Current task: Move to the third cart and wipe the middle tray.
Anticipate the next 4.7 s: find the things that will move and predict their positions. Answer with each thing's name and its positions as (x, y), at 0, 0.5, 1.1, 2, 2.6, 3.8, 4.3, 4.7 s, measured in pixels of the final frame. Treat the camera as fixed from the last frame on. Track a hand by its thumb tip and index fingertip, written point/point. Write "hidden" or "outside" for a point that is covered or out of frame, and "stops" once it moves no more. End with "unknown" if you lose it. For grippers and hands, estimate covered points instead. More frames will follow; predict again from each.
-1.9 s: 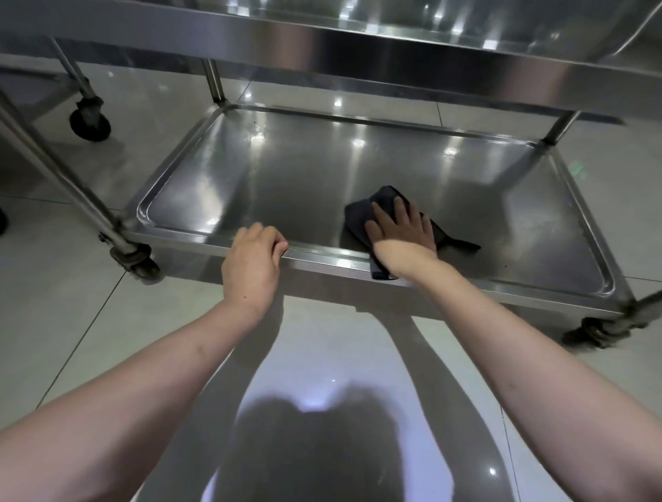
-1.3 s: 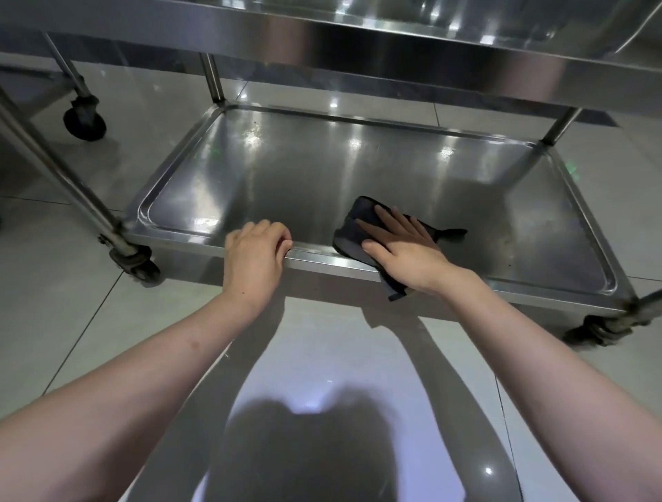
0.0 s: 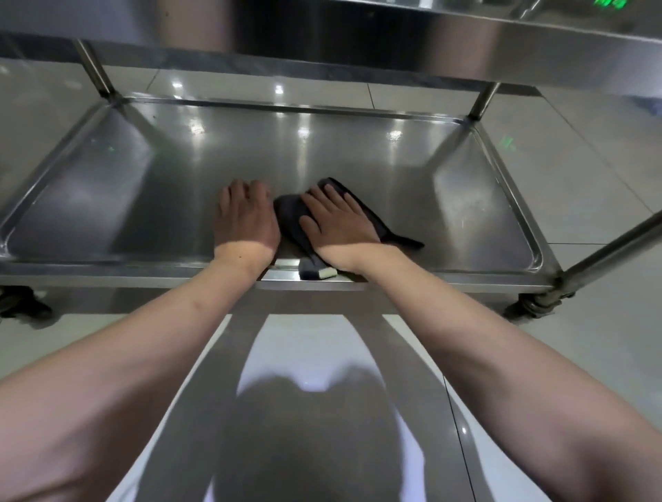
dark gray cleaning cloth: (323, 228) (407, 227) (436, 198) (378, 234) (405, 242) (410, 225) (464, 183) (478, 217)
left hand: (261, 204)/(260, 199) (259, 212)/(263, 203) (259, 218)/(261, 207) (238, 212)/(243, 193) (280, 208)/(286, 195) (338, 225)/(346, 209) (343, 226)/(352, 213) (341, 230)/(353, 214)
right hand: (306, 216)/(306, 191) (390, 212)/(395, 191) (422, 180)/(425, 170) (363, 222)/(373, 200) (389, 231)/(394, 206) (396, 214)/(398, 193) (454, 168)/(452, 161) (466, 201)/(471, 184)

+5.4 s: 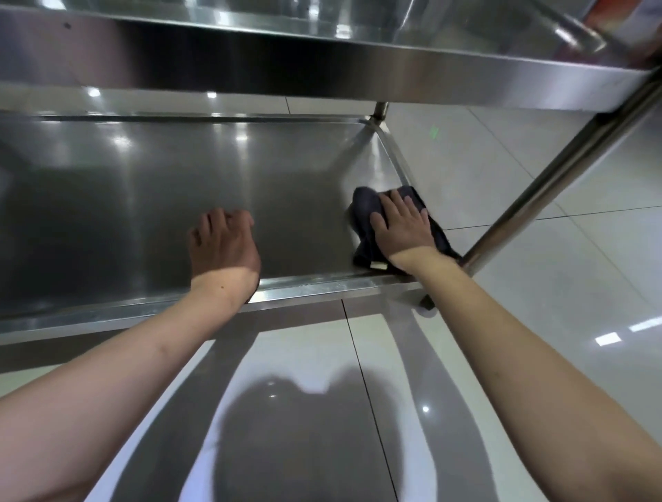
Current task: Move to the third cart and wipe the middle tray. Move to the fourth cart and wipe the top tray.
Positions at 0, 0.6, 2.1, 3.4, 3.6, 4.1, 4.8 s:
dark gray cleaning cloth: (391, 228) (376, 256) outside hidden hidden hidden hidden
left hand: (233, 244)/(246, 226) (232, 247)/(245, 229) outside unknown
right hand: (375, 213)/(382, 195) (355, 247)/(366, 221) outside unknown

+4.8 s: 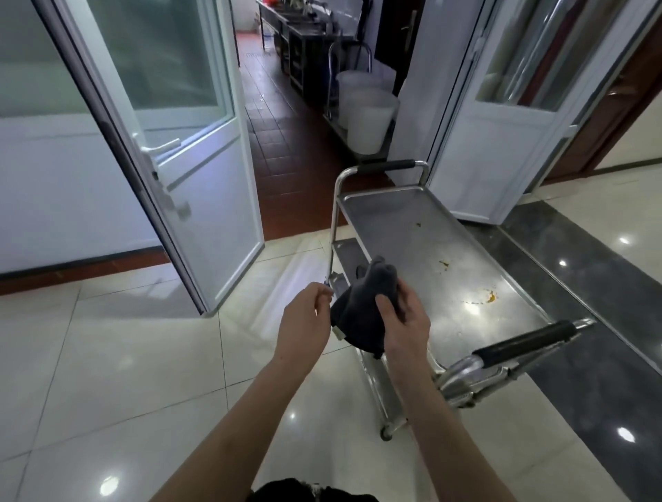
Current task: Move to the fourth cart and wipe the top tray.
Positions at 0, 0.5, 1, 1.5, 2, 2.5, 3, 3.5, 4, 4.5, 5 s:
dark gray cleaning cloth: (366, 308) (359, 232) (374, 222) (383, 210) (379, 204) (369, 207) (372, 207) (373, 204) (373, 200) (370, 199) (369, 218)
left hand: (318, 295)/(332, 295) (315, 208)/(321, 206) (332, 181)/(339, 182) (356, 167)/(361, 170) (371, 164)/(375, 167) (377, 166)/(388, 163) stops
right hand: (379, 297)/(387, 275) (377, 224)/(378, 216) (386, 218)/(389, 217) (395, 207)/(398, 207) (391, 201)/(393, 201) (367, 207)/(384, 204) (366, 200)/(379, 200) (368, 197)/(379, 196) (366, 193)/(378, 191) (361, 191)/(376, 190) (357, 213)/(374, 210)

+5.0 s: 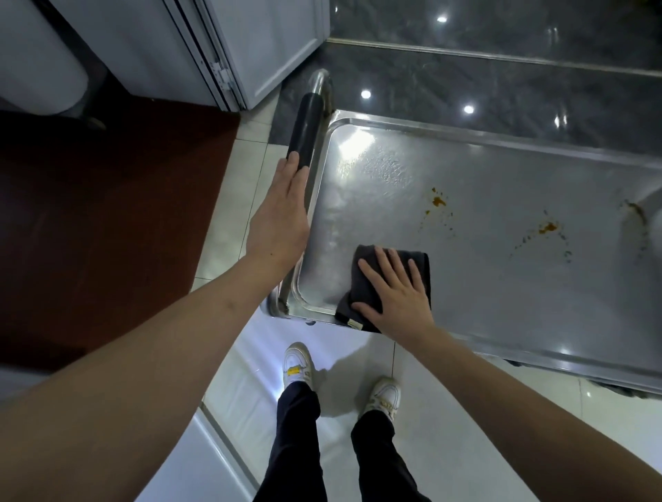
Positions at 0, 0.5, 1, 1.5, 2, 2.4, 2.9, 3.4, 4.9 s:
dark gray cleaning cloth: (387, 288) (371, 285) (389, 287) (356, 211) (370, 154) (384, 154) (406, 162) (446, 162) (426, 286)
left hand: (286, 203)/(299, 161) (291, 204)/(302, 161) (310, 161)/(315, 126) (307, 163)/(308, 120) (306, 162)/(308, 120) (308, 161)/(309, 122) (309, 167)/(311, 128) (308, 166)/(310, 126) (305, 163)/(308, 125)
right hand: (359, 302)/(366, 260) (344, 298)/(349, 256) (367, 306)/(357, 276) (332, 225)/(334, 193) (345, 157)/(359, 127) (363, 159)/(372, 128) (386, 166)/(392, 134) (425, 162)/(431, 135) (403, 295)/(407, 258)

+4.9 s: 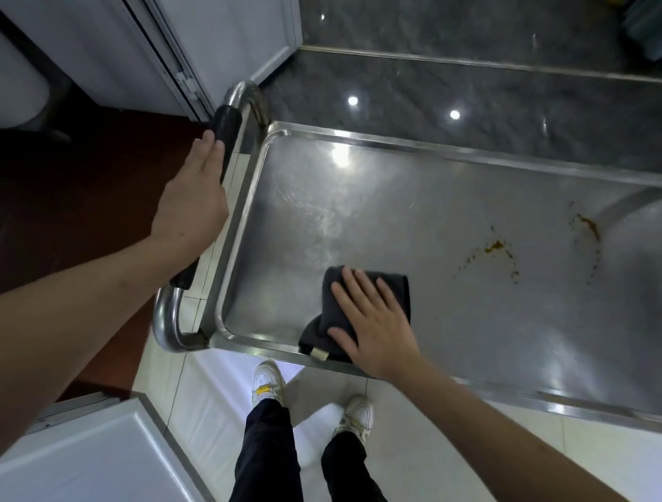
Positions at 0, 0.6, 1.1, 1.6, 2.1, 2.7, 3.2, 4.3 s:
dark gray cleaning cloth: (360, 314) (277, 301) (294, 310) (280, 216) (302, 166) (412, 193) (387, 270) (450, 339)
left hand: (212, 184)/(214, 143) (212, 183)/(215, 141) (210, 184)/(213, 139) (213, 185)/(213, 139) (213, 186)/(213, 138) (210, 185)/(214, 139) (219, 202)/(235, 179) (384, 274)/(396, 241)
right hand: (334, 325)/(341, 282) (249, 318)/(258, 268) (262, 331)/(274, 278) (249, 224)/(260, 186) (276, 171)/(286, 139) (386, 193)/(404, 163) (360, 273)/(376, 235) (421, 352)/(426, 304)

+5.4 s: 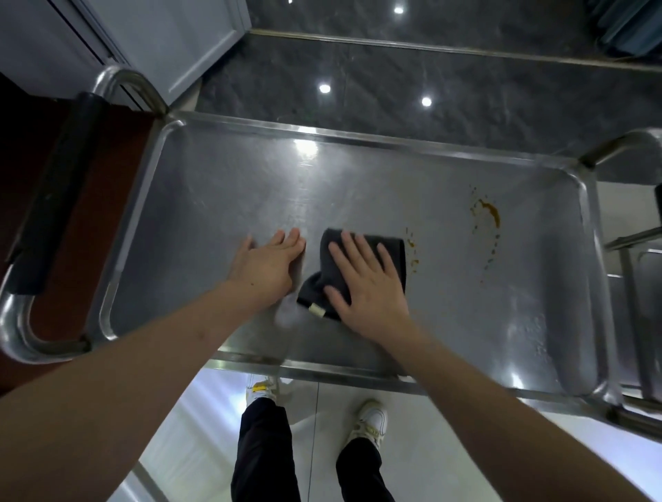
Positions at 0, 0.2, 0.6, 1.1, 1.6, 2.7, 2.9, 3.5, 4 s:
dark gray cleaning cloth: (357, 274) (329, 317) (382, 332) (340, 326) (439, 342) (408, 251) (400, 327) (385, 332) (455, 350)
left hand: (280, 269)/(303, 234) (285, 269)/(303, 234) (278, 271)/(305, 231) (289, 272)/(305, 234) (325, 269)/(337, 239) (321, 269)/(335, 237) (321, 275)/(337, 240) (329, 272)/(341, 237) (359, 274)/(363, 261)
right hand: (330, 285)/(337, 243) (294, 332)/(309, 282) (347, 353)/(360, 297) (303, 349)/(319, 291) (404, 357)/(417, 306) (377, 262)/(388, 219) (368, 344)/(376, 291) (352, 357)/(363, 295) (426, 367)/(432, 312)

